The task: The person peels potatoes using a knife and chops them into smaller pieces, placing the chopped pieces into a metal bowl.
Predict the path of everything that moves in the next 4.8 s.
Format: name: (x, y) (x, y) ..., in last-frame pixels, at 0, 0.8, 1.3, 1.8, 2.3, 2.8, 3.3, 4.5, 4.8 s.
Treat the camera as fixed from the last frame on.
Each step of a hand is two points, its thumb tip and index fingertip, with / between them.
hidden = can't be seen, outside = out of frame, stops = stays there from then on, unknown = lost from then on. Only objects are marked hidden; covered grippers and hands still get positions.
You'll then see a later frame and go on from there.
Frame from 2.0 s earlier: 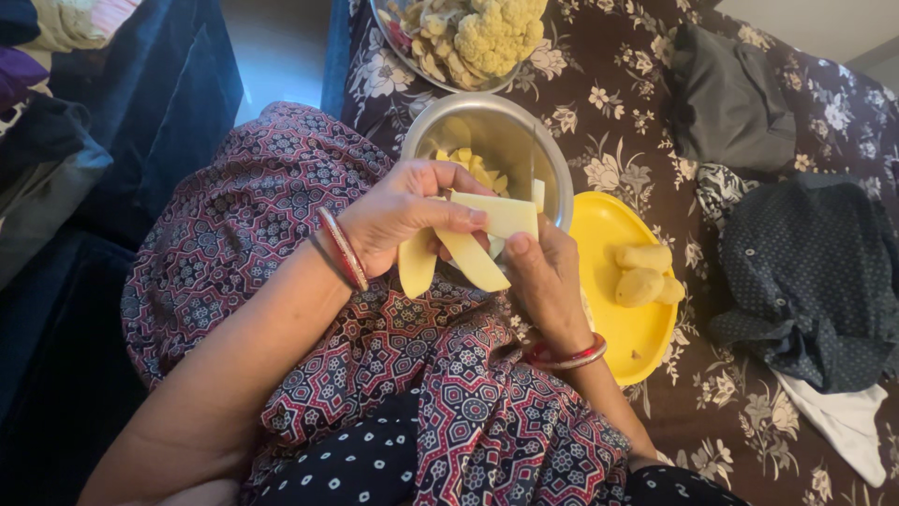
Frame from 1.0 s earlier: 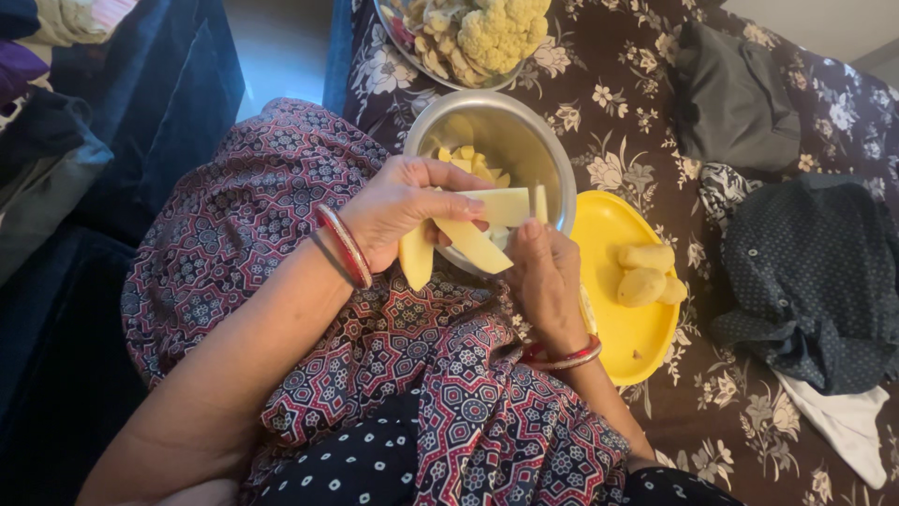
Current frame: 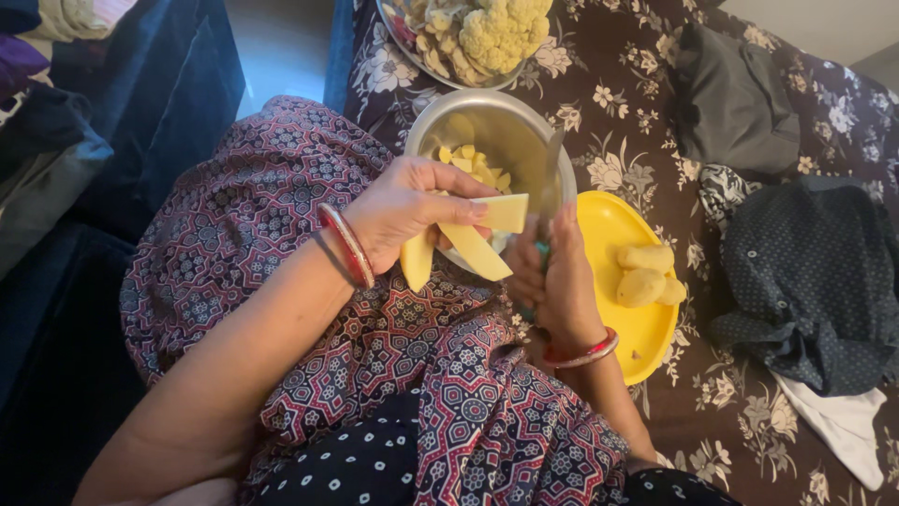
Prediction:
green-handled knife: (546, 211) (536, 176) (540, 190) (530, 206) (517, 205) (535, 206) (551, 208) (542, 207) (547, 183)
bunch of peeled potato slices: (464, 236) (469, 245) (467, 243) (472, 242) (473, 247) (478, 251) (461, 223) (460, 230) (458, 235)
left hand: (479, 213)/(492, 199) (490, 219)/(506, 212) (486, 216)/(505, 209) (494, 214)/(506, 205) (495, 218)/(509, 206) (501, 224)/(513, 214) (487, 185)/(484, 183) (488, 210)/(499, 193) (487, 214)/(500, 195)
right hand: (569, 204)/(533, 251) (522, 245)/(507, 216) (532, 226)/(513, 238) (522, 229)/(504, 250) (516, 234)/(487, 227) (508, 234)/(497, 221) (577, 189)/(544, 238) (534, 224)/(516, 248) (536, 233)/(516, 225)

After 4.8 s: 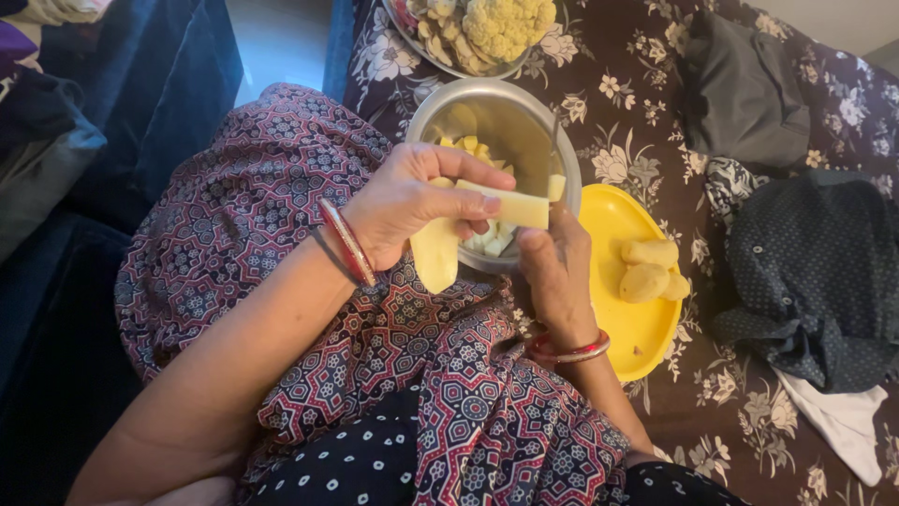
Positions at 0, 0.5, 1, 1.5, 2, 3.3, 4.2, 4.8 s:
green-handled knife: (552, 176) (549, 176) (546, 171) (547, 172) (550, 170) (517, 190) (596, 182) (569, 159)
bunch of peeled potato slices: (461, 228) (459, 231) (460, 233) (461, 237) (456, 241) (452, 252) (513, 213) (510, 206)
left hand: (491, 207)/(504, 188) (494, 205)/(509, 191) (500, 205)/(514, 191) (502, 206)/(523, 193) (508, 215)/(520, 197) (505, 211)/(519, 205) (501, 207)/(513, 187) (504, 181)/(538, 168)
right hand: (540, 227)/(519, 219) (533, 228)/(515, 214) (527, 224)/(516, 213) (527, 225)/(511, 216) (536, 229)/(513, 220) (513, 223)/(501, 225) (572, 195)/(559, 217) (491, 246)/(550, 178)

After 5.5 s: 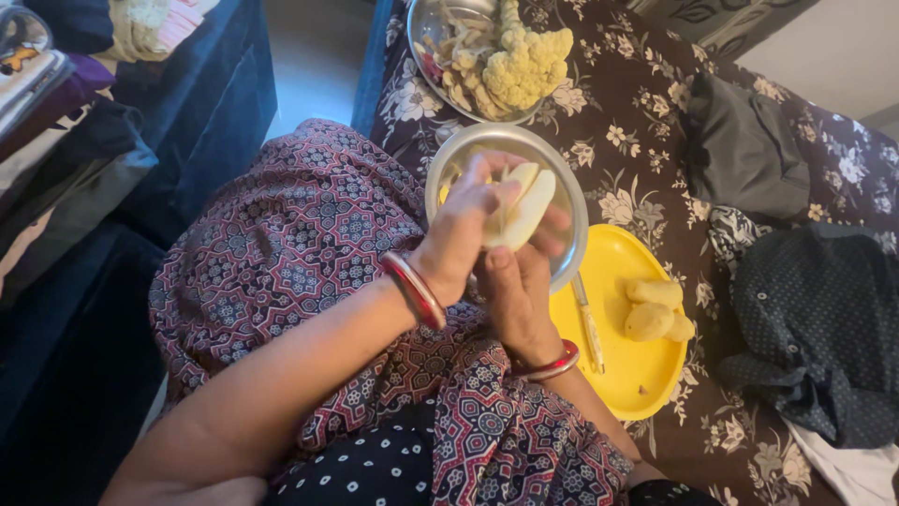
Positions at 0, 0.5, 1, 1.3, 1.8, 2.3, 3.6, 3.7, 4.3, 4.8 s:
green-handled knife: (506, 208) (557, 218) (561, 225) (569, 206) (557, 220) (557, 220) (550, 240) (553, 241) (534, 265) (577, 227)
bunch of peeled potato slices: (520, 205) (502, 205) (494, 217) (497, 230) (488, 230) (486, 229) (485, 211) (480, 211) (492, 215) (517, 230)
left hand: (518, 195)/(526, 165) (530, 204)/(517, 164) (520, 219)/(513, 188) (526, 224)/(526, 217) (533, 230)/(540, 226) (533, 236)/(548, 224) (515, 218)/(515, 204) (517, 222)/(521, 211) (524, 187)/(530, 183) (516, 230)/(519, 215)
right hand: (503, 253)/(476, 256) (530, 245)/(533, 233) (570, 240)/(542, 275) (550, 246)/(530, 263) (552, 247)/(529, 267) (553, 247)/(530, 283) (582, 234)/(540, 280) (576, 239)/(535, 273) (540, 245)/(516, 282) (553, 255)/(539, 246)

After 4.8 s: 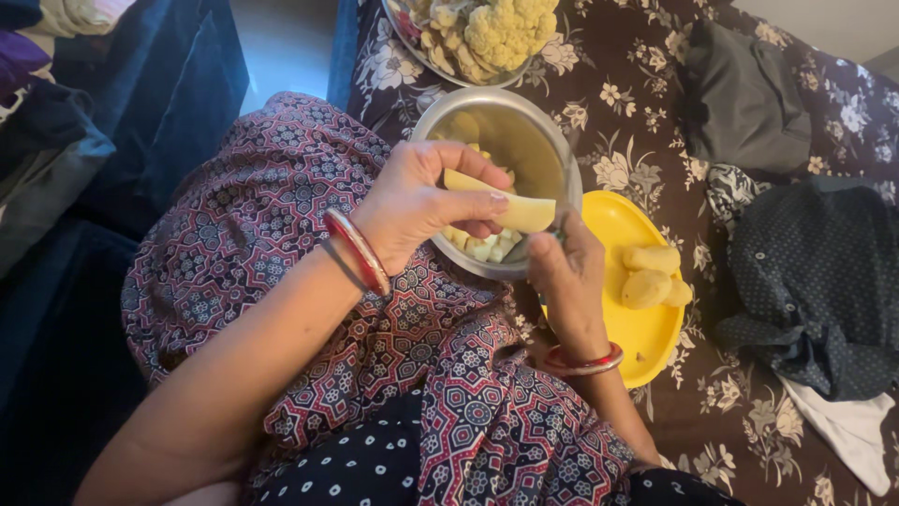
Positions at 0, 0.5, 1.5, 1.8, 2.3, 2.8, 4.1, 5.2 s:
green-handled knife: (565, 197) (558, 203) (564, 199) (537, 201) (554, 187) (527, 192) (647, 230) (535, 199)
bunch of peeled potato slices: (500, 204) (506, 205) (496, 203) (531, 212) (526, 223) (520, 223) hidden hidden
round peeled potato: (646, 288) (646, 288) (646, 288) (646, 288) (646, 288) (646, 288) (589, 261) (490, 201)
left hand: (499, 203)/(502, 186) (504, 201)/(506, 196) (499, 204)/(515, 191) (512, 225)/(526, 207) (508, 216)/(518, 207) (504, 222)/(514, 212) (548, 201)/(547, 202) (488, 136)/(498, 176)
right hand: (540, 229)/(526, 219) (555, 231)/(535, 269) (562, 226)/(538, 251) (542, 231)/(514, 254) (529, 229)/(513, 232) (522, 239)/(501, 233) (647, 239)/(605, 232) (495, 238)/(531, 218)

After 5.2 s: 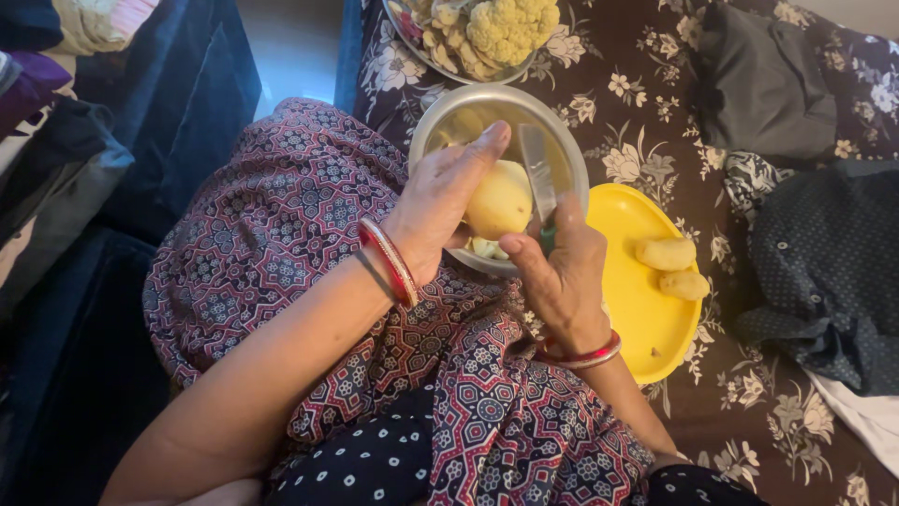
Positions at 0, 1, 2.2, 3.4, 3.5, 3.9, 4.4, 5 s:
green-handled knife: (542, 197) (578, 33) (533, 148) (556, 195) (549, 195) (529, 159) (469, 197) (540, 191)
round peeled potato: (497, 200) (456, 148) (493, 200) (486, 188) (494, 195) (505, 216) (488, 188) (488, 188)
left hand: (494, 135)/(505, 175) (423, 104)/(468, 127) (484, 128)/(518, 167) (480, 139)/(500, 153) (494, 147)/(514, 155) (500, 175)/(510, 186) (488, 141)/(502, 129) (495, 183)/(502, 148)
right hand: (503, 236)/(539, 216) (597, 48)/(576, 92) (466, 258)/(514, 181) (523, 245)/(531, 252) (485, 252)/(539, 229) (461, 256)/(520, 194) (490, 230)/(469, 233) (509, 213)/(522, 215)

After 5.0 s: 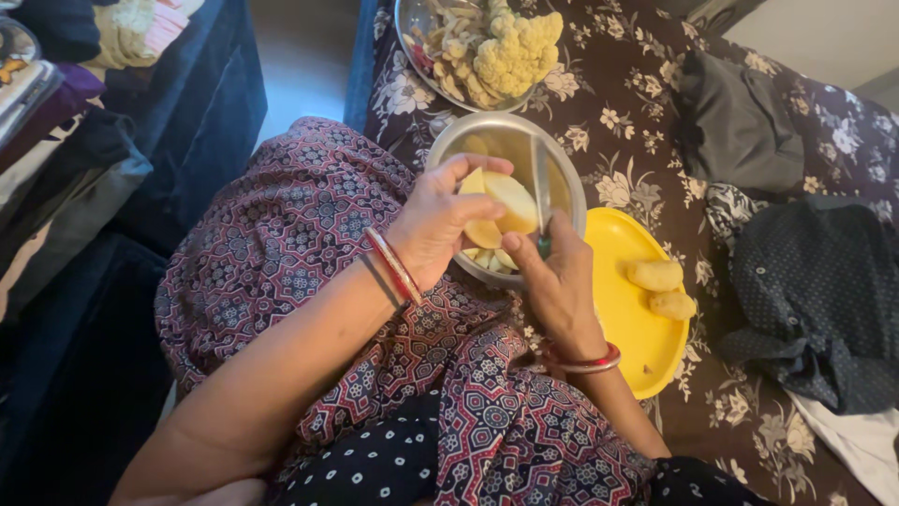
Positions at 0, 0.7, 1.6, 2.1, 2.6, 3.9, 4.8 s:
green-handled knife: (542, 211) (544, 205) (542, 197) (534, 209) (525, 214) (538, 207) (513, 196)
round peeled potato: (496, 207) (492, 215) (489, 226) (481, 220) (476, 220) (474, 226) (468, 222)
left hand: (501, 202)/(507, 170) (510, 205)/(510, 191) (512, 219)/(523, 208) (502, 207)/(514, 196) (498, 207)/(516, 194) (501, 222)/(517, 204) (498, 221)/(503, 209)
right hand: (513, 230)/(524, 233) (532, 224)/(520, 242) (523, 242)/(509, 225) (510, 241)/(505, 214) (520, 237)/(499, 243) (527, 230)/(514, 248) (520, 234)/(504, 247)

